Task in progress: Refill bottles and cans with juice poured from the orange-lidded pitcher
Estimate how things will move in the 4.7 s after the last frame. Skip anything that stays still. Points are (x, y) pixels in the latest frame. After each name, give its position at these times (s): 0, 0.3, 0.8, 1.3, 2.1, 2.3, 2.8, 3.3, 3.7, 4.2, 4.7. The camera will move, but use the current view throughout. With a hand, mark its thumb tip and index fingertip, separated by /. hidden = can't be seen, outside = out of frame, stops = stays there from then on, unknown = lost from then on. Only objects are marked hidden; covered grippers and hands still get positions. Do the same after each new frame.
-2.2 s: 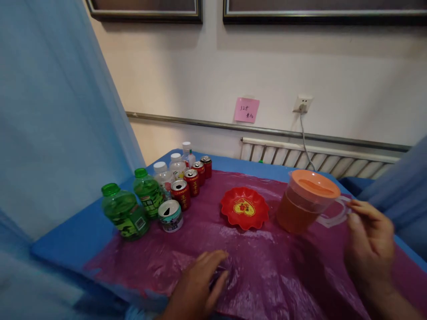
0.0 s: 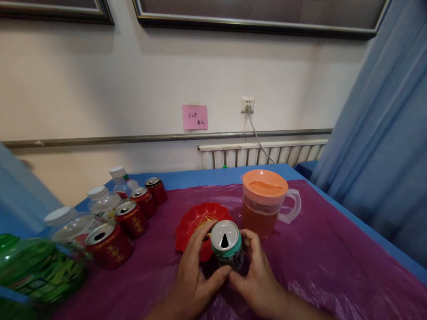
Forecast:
orange-lidded pitcher: (263, 204) (263, 204) (263, 204) (263, 204) (261, 203) (260, 195) (251, 202) (247, 209) (241, 217) stops
teal-green drink can: (228, 245) (227, 249) (206, 231) (198, 225) (203, 229) stops
left hand: (226, 265)/(212, 225) (219, 271)/(212, 229) (209, 243)/(197, 212) (205, 231)/(196, 211) (208, 237)/(201, 217) (207, 238)/(201, 217) (208, 241)/(201, 219) stops
right hand: (225, 271)/(237, 234) (225, 278)/(233, 237) (236, 262)/(237, 235) (277, 252)/(276, 234) (282, 177)/(293, 193) (279, 163)/(292, 178) (259, 164)/(275, 175) (251, 172)/(269, 181) (243, 181)/(267, 190) (240, 184)/(266, 194) (240, 184)/(266, 193)

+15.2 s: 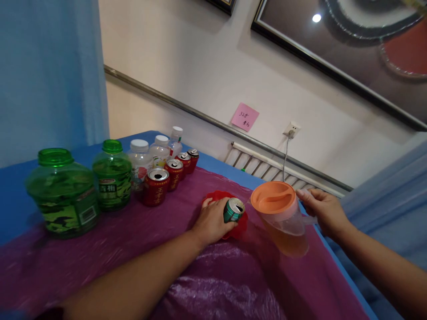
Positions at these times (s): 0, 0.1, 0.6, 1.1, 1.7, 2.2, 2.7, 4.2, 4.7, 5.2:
orange-lidded pitcher: (281, 217) (281, 217) (280, 219) (281, 220) (277, 219) (278, 217) (285, 223) stops
left hand: (234, 224)/(236, 205) (234, 224)/(235, 205) (234, 225)/(235, 206) (234, 224)/(235, 206) (233, 224)/(235, 206) (232, 221)/(232, 199) stops
right hand: (296, 191)/(310, 208) (295, 191)/(311, 208) (296, 191)/(311, 209) (296, 192)/(312, 210) (295, 193)/(308, 210) (310, 203)/(312, 220) (326, 223)/(317, 225) (244, 254)/(243, 251) stops

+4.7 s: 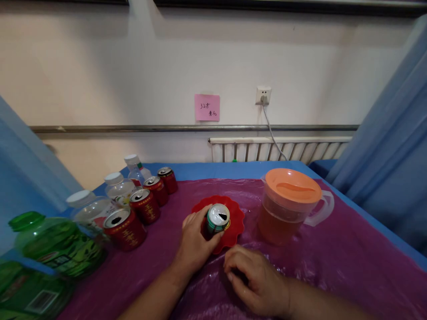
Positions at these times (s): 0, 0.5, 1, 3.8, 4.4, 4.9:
teal-green drink can: (217, 221) (217, 221) (213, 217) (313, 193) stops
red can with gold lettering: (125, 229) (125, 229) (125, 229) (125, 229) (119, 240) (213, 207)
left hand: (218, 232)/(214, 208) (219, 231)/(214, 208) (217, 224)/(203, 202) (216, 233)/(216, 219) (214, 229)/(215, 218) (208, 224)/(209, 212)
right hand: (233, 278)/(230, 282) (232, 279)/(228, 282) (235, 274)/(228, 274) outside/(161, 303) (101, 257)/(106, 226) (214, 223)/(219, 194)

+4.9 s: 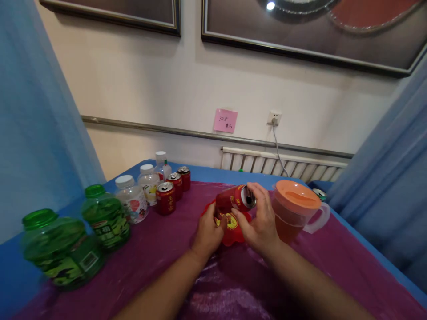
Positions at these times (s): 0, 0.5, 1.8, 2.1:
orange-lidded pitcher: (292, 212) (292, 212) (285, 209) (282, 206)
red can with gold lettering: (236, 199) (237, 213) (228, 211) (229, 211)
left hand: (226, 215)/(227, 206) (231, 226)/(232, 201) (233, 221)/(227, 204) (231, 222)/(224, 205)
right hand: (239, 209)/(248, 186) (244, 221)/(246, 195) (316, 197)/(316, 212) (307, 185)/(312, 199)

